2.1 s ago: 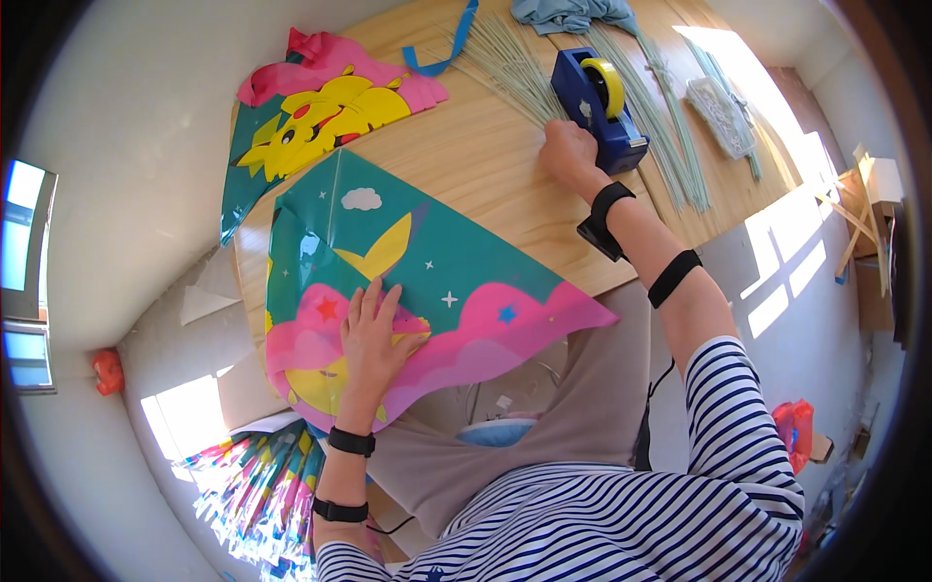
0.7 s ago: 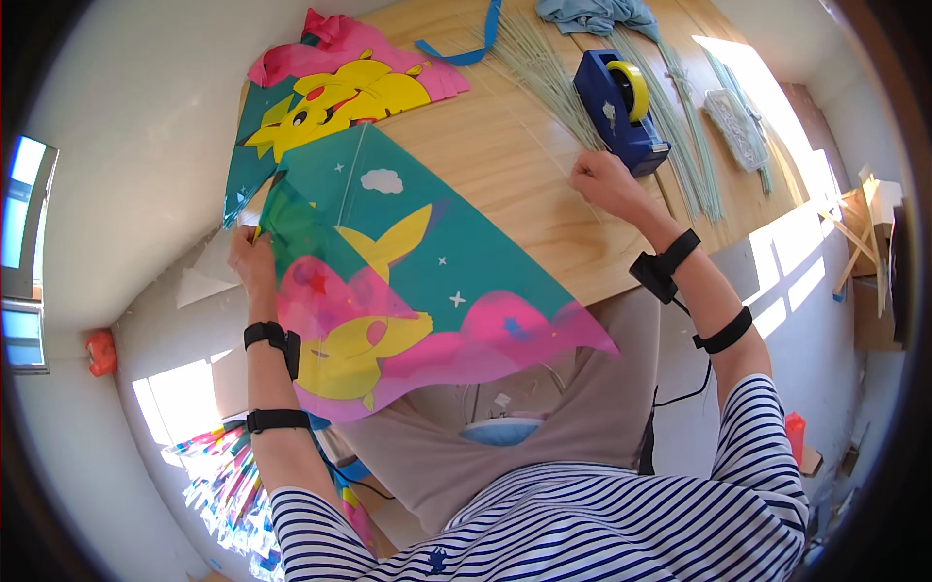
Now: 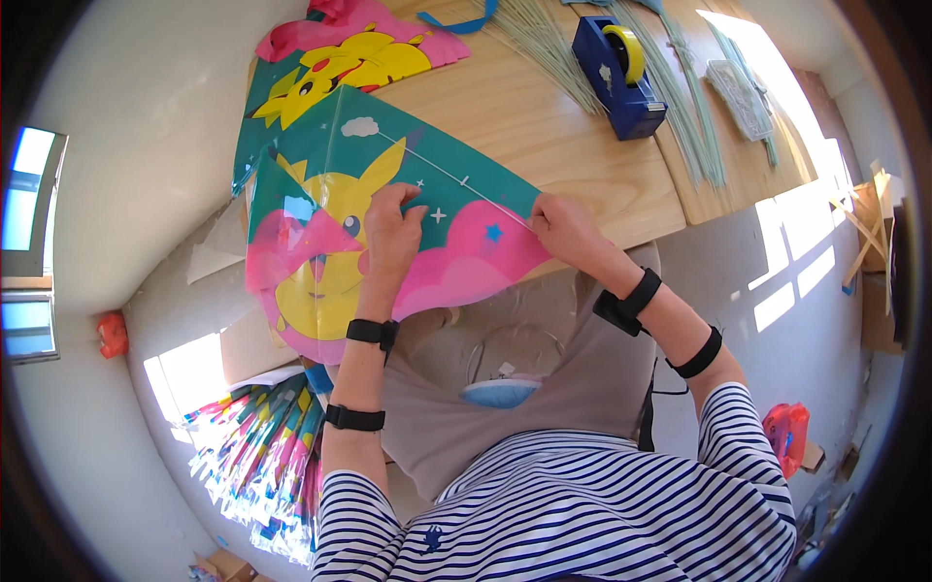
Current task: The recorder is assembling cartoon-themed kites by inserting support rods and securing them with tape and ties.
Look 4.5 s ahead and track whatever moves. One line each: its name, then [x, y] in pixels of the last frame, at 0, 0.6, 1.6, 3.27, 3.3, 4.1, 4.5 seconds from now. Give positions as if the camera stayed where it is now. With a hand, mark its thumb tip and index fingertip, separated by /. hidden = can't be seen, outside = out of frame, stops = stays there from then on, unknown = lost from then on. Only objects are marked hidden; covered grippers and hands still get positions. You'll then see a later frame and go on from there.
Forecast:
teal and pink Pikachu kite sheet: [364, 226] [384, 223] stops
thin pale support rod: [459, 180] [472, 195] [474, 191] [480, 180] stops
left hand: [419, 209]/[413, 193] [452, 191]/[455, 175] [455, 187]/[456, 181] [470, 175]/[463, 171] [471, 174]/[464, 172] [460, 167]/[454, 163] [470, 167]/[464, 169]
right hand: [533, 221]/[541, 221] [601, 241]/[606, 235] [550, 236]/[550, 216] [566, 234]/[567, 229] [566, 234]/[566, 229] [563, 232]/[560, 228] [566, 224]/[565, 222]

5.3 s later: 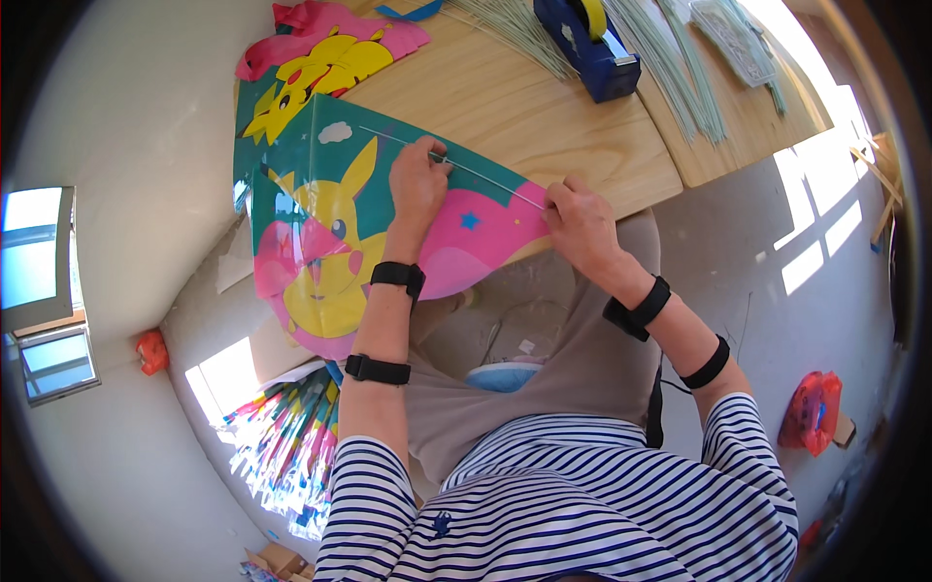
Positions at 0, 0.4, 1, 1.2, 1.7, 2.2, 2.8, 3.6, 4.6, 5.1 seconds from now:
right hand: [551, 210]/[552, 206] [581, 208]/[580, 205] [583, 207]/[580, 204] [582, 207]/[580, 204] [583, 207]/[580, 204] [581, 208]/[580, 205] [573, 207]/[579, 204] [571, 209]/[580, 205] [575, 207]/[579, 205] [580, 208]/[580, 204]

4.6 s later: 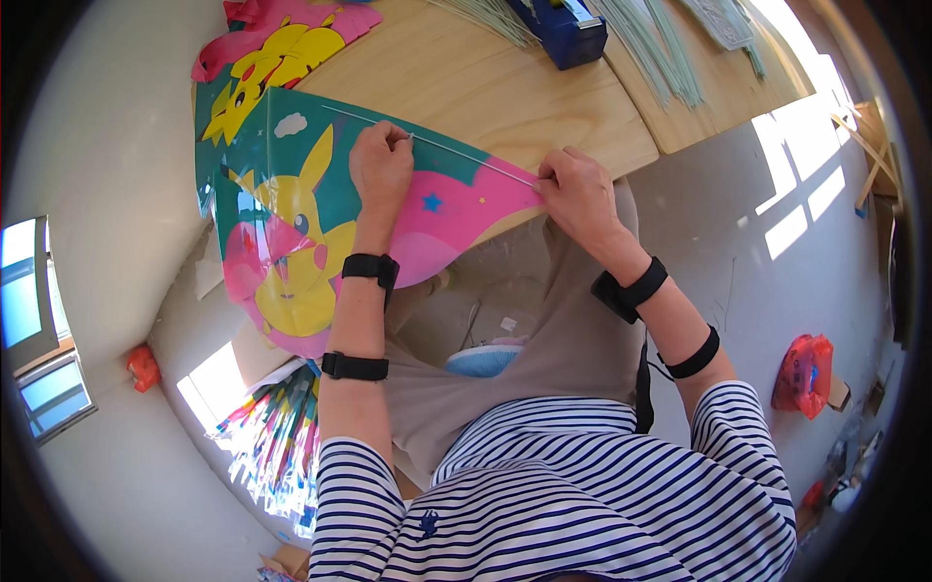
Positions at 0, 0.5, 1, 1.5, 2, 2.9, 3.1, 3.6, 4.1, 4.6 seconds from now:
thin pale support rod: hidden hidden hidden hidden hidden hidden hidden hidden [451, 220] [416, 376]
right hand: [545, 181]/[549, 178] [550, 182]/[550, 177] [549, 182]/[550, 176] [550, 181]/[550, 176] [551, 181]/[549, 175] [542, 134]/[544, 127] [501, 59]/[506, 56] [492, 46]/[494, 43] [580, 298]/[585, 303] [582, 443]/[586, 439]

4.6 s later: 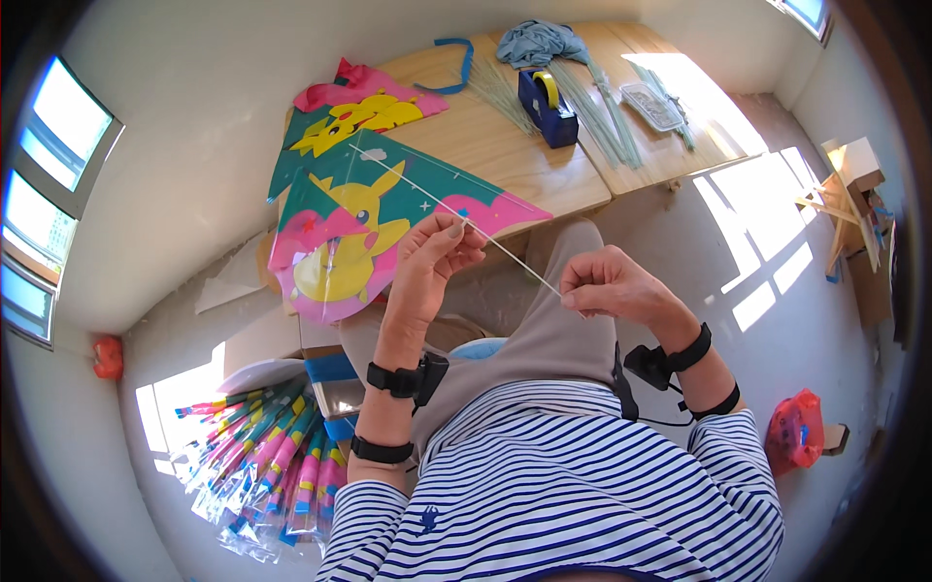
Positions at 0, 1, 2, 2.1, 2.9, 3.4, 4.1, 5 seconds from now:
thin pale support rod: [463, 220] [430, 252] [587, 210] [595, 217] [605, 209] [541, 192] [504, 121] hidden
strip of clear tape: hidden [567, 119] [619, 192] [623, 196] [620, 218] [612, 216] [602, 239] [603, 220]
left hand: [458, 230]/[463, 226] [407, 238]/[409, 242] [577, 200]/[579, 204] [582, 200]/[584, 203] [593, 197]/[594, 200] [530, 175]/[531, 179] [515, 126]/[513, 126] [552, 133]/[549, 133]
right hand: [568, 301]/[570, 304] [574, 121]/[579, 121] [668, 277]/[663, 282] [669, 281]/[664, 287] [654, 304]/[656, 303] [657, 308]/[659, 307] [651, 321]/[652, 317] [643, 317]/[644, 312]

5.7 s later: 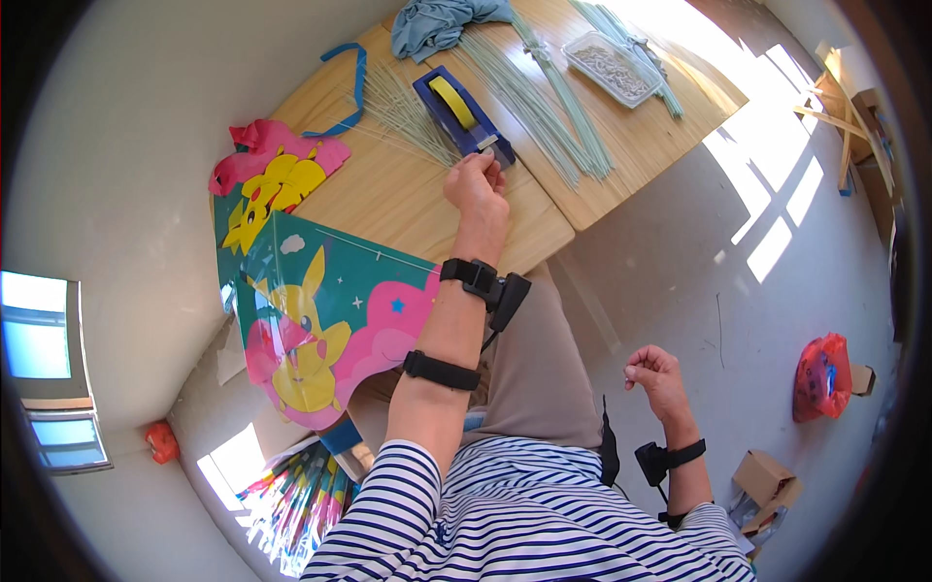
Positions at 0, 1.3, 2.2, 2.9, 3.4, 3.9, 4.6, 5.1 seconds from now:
strip of clear tape: [568, 272] [578, 271] [356, 307] [335, 273] [338, 273] [347, 274] [362, 280] [411, 322]
left hand: [488, 153]/[475, 153] [505, 164]/[495, 153] [201, 295]/[199, 287] [205, 266]/[202, 257] [210, 264]/[207, 255] [216, 259]/[213, 253] [250, 261]/[245, 257] [346, 346]/[343, 335]
right hand: [629, 370]/[632, 365] [635, 377]/[637, 374] [536, 317]/[537, 318] [481, 266]/[484, 269] [482, 268]/[485, 271] [488, 272]/[494, 270] [508, 296]/[508, 296] [503, 299]/[503, 299]

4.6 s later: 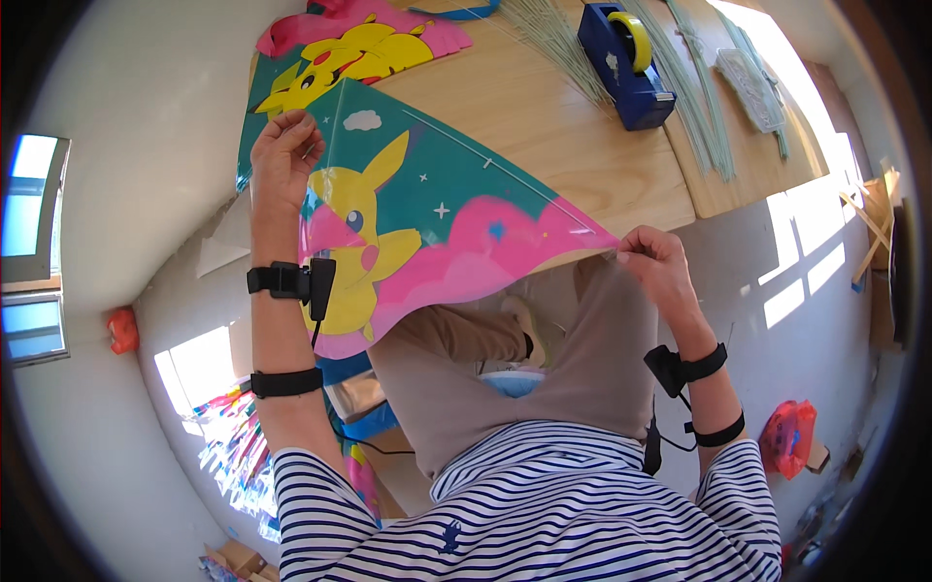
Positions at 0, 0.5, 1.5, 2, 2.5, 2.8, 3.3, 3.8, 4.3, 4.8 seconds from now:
strip of clear tape: [473, 185] [508, 253] [510, 249] [513, 237] [495, 206] [490, 188] [473, 174] [485, 161] stops
left hand: [310, 123]/[304, 116] [402, 262]/[404, 248] [371, 236]/[375, 233] [353, 217]/[359, 214] [341, 142]/[341, 144] [353, 133]/[350, 135] [337, 114]/[330, 117] [357, 98]/[352, 100] [363, 97]/[359, 100] [372, 100]/[367, 103]
right hand: [624, 258]/[624, 258] [624, 259]/[624, 259] [644, 256]/[645, 254] [644, 258]/[646, 255] [635, 265]/[637, 268] [640, 263]/[642, 267] [612, 248]/[617, 256] [604, 235]/[609, 243] stops

